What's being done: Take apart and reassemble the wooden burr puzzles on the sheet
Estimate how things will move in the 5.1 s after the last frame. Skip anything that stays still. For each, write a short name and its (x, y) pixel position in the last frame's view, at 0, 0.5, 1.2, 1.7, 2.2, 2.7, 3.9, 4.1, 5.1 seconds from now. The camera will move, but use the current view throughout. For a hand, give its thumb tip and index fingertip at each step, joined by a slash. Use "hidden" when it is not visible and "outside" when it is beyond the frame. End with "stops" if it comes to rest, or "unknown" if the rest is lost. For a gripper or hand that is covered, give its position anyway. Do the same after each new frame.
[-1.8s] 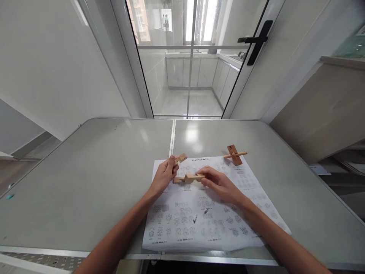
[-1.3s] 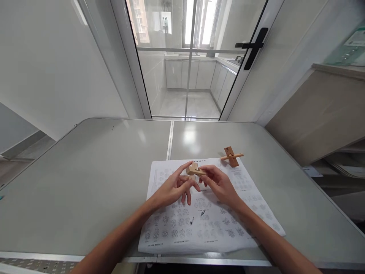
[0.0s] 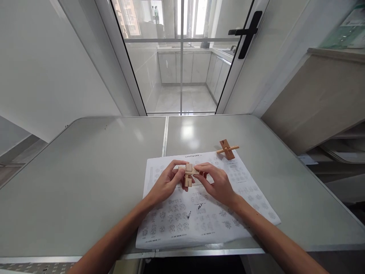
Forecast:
light notched wooden block: (189, 175) (188, 174) (173, 159) (185, 170) (190, 176) (189, 178) (190, 179) (190, 175) (211, 149)
light notched wooden block: (193, 170) (188, 168) (172, 155) (184, 163) (189, 169) (187, 172) (185, 176) (185, 171) (214, 149)
light notched wooden block: hidden hidden (179, 179) (195, 173) (197, 177) (196, 176) (193, 178) (193, 174) (211, 151)
left hand: (185, 169)/(190, 167) (194, 186)/(188, 163) (181, 166)/(171, 152) (191, 180)/(183, 159) (193, 184)/(190, 165) (193, 184)/(191, 168) (192, 186)/(190, 170) (192, 185)/(188, 162) (187, 178)/(184, 182)
right hand: (198, 174)/(193, 171) (196, 173)/(195, 165) (188, 180)/(186, 175) (200, 171)/(191, 168) (201, 172)/(196, 179) (199, 174)/(193, 178) (196, 172)/(199, 182) (195, 172)/(200, 182) (196, 166)/(198, 174)

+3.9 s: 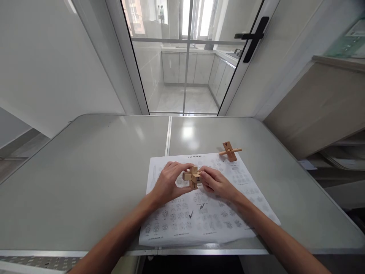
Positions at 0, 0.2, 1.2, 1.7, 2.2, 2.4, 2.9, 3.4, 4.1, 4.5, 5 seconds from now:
light notched wooden block: (193, 179) (193, 174) (214, 151) stops
light notched wooden block: (188, 175) (189, 170) (217, 150) stops
light notched wooden block: (197, 177) (197, 173) (214, 152) stops
brown slotted wooden slat with side notch: (230, 151) (230, 151) (230, 151) (230, 151) (230, 151) (230, 151) (229, 149) (229, 149) (198, 163) (189, 172) (187, 168)
brown slotted wooden slat with side notch: (232, 151) (232, 151) (232, 151) (232, 151) (232, 151) (232, 151) (233, 150) (233, 150) (199, 165) (192, 174) (190, 172)
brown wooden slat with closed slot: (229, 152) (229, 152) (229, 152) (229, 152) (229, 152) (229, 152) (229, 150) (229, 151) (197, 166) (190, 177) (189, 175)
left hand: (195, 185)/(194, 169) (196, 184)/(192, 161) (189, 178)/(187, 181) (187, 172)/(185, 176) (186, 172)/(185, 175) (185, 172)/(185, 175) (185, 172)/(184, 175) (185, 172)/(185, 175) (193, 177)/(190, 160) (191, 183)/(197, 163) (196, 186)/(192, 160)
right hand: (200, 171)/(202, 182) (198, 171)/(203, 182) (200, 166)/(201, 173) (194, 173)/(197, 180) (197, 169)/(204, 179) (202, 168)/(216, 174) (231, 148)/(232, 160) (230, 148)/(228, 157) (197, 174)/(196, 183) (193, 184)/(192, 194) (197, 174)/(197, 177)

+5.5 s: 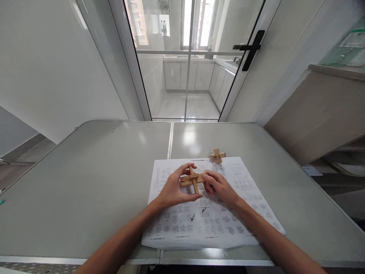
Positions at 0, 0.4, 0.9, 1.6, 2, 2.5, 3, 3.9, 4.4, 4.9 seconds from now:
brown slotted wooden slat with side notch: (193, 177) (195, 179) (194, 178) (195, 174) (195, 181) (178, 163) (174, 167) (169, 167) stops
brown slotted wooden slat with side notch: (192, 180) (191, 181) (190, 181) (191, 179) (192, 172) (199, 164) (194, 168) (195, 179) (198, 180) (190, 168)
brown wooden slat with closed slot: (194, 182) (195, 182) (194, 181) (194, 180) (196, 168) (202, 166) (198, 170) (199, 181) (207, 183) (216, 171)
left hand: (202, 198)/(197, 166) (204, 201)/(198, 166) (204, 201)/(196, 165) (203, 200)/(201, 173) (200, 189)/(201, 182) (182, 164)/(182, 162) (175, 164)/(176, 165) (191, 171)/(191, 178) (191, 172)/(191, 180) (182, 163)/(181, 171)
right hand: (202, 174)/(208, 185) (202, 175)/(204, 185) (201, 176)/(205, 187) (201, 176)/(202, 184) (203, 171)/(207, 182) (210, 166)/(212, 174) (206, 169)/(210, 179) (210, 181)/(195, 171) (212, 181)/(204, 174) (216, 167)/(212, 168)

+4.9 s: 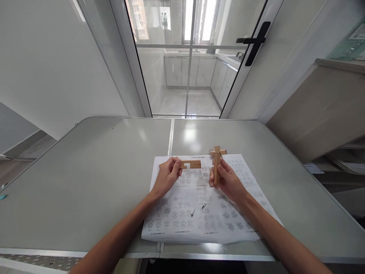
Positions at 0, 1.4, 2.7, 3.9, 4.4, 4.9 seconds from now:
brown slotted wooden slat with side notch: (190, 164) (193, 183) (180, 182) hidden (175, 164) (175, 163)
brown wooden slat with closed slot: (217, 168) (198, 176) (188, 183) (185, 174) (181, 167) (181, 166)
left hand: (182, 160)/(181, 168) (185, 170)/(183, 172) (175, 164)/(179, 163) (189, 179)/(190, 164) (182, 169)/(175, 157) (180, 166)/(176, 156)
right hand: (216, 163)/(213, 165) (198, 174)/(196, 174) (193, 199)/(187, 187) (199, 177)/(198, 179) stops

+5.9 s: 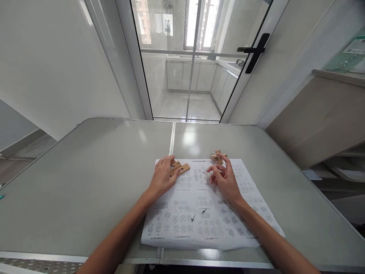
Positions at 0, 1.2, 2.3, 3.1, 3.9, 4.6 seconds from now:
light notched wooden block: (218, 157) (210, 162) (193, 182) (198, 191) (196, 187) (191, 175)
light notched wooden block: (220, 156) (209, 163) (194, 179) (199, 189) (195, 183) (201, 180)
light notched wooden block: (217, 158) (208, 164) (194, 180) (195, 190) (196, 184) (202, 177)
brown wooden slat with closed slot: (181, 170) (181, 172) hidden (173, 175) stops
left hand: (179, 169)/(177, 158) (177, 169)/(179, 156) (200, 194)/(196, 172) (206, 207)/(202, 179) (205, 201)/(199, 176) (197, 178)/(192, 181)
right hand: (212, 165)/(216, 155) (209, 166)/(211, 164) (199, 184)/(195, 185) (198, 191)/(202, 190) (199, 190)/(197, 181) (198, 187)/(197, 179)

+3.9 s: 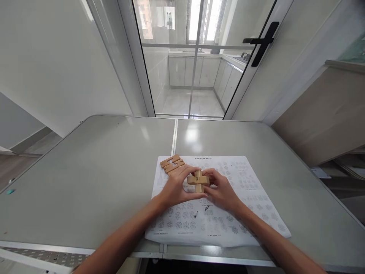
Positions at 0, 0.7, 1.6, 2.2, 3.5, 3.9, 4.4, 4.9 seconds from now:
light notched wooden block: (198, 183) (193, 172) (195, 172) (197, 171) (194, 178) stops
light notched wooden block: (198, 180) (204, 176) (202, 178) (198, 177) (204, 174) (203, 174) (203, 176) (199, 177)
light notched wooden block: (198, 181) (205, 174) (204, 176) (207, 171) (209, 178) (209, 180) (209, 180) (204, 181)
left hand: (208, 198)/(201, 172) (199, 175)/(194, 178) (198, 172)/(193, 180) (205, 187)/(201, 168) (198, 182)/(197, 168) (199, 184)/(197, 169) (198, 186)/(198, 170) (201, 192)/(197, 169)
right hand: (202, 187)/(200, 178) (201, 184)/(199, 176) (209, 172)/(207, 180) (206, 174)/(212, 186) (214, 168)/(212, 169) (210, 168)/(206, 169) (208, 169)/(204, 169) (206, 170)/(202, 170)

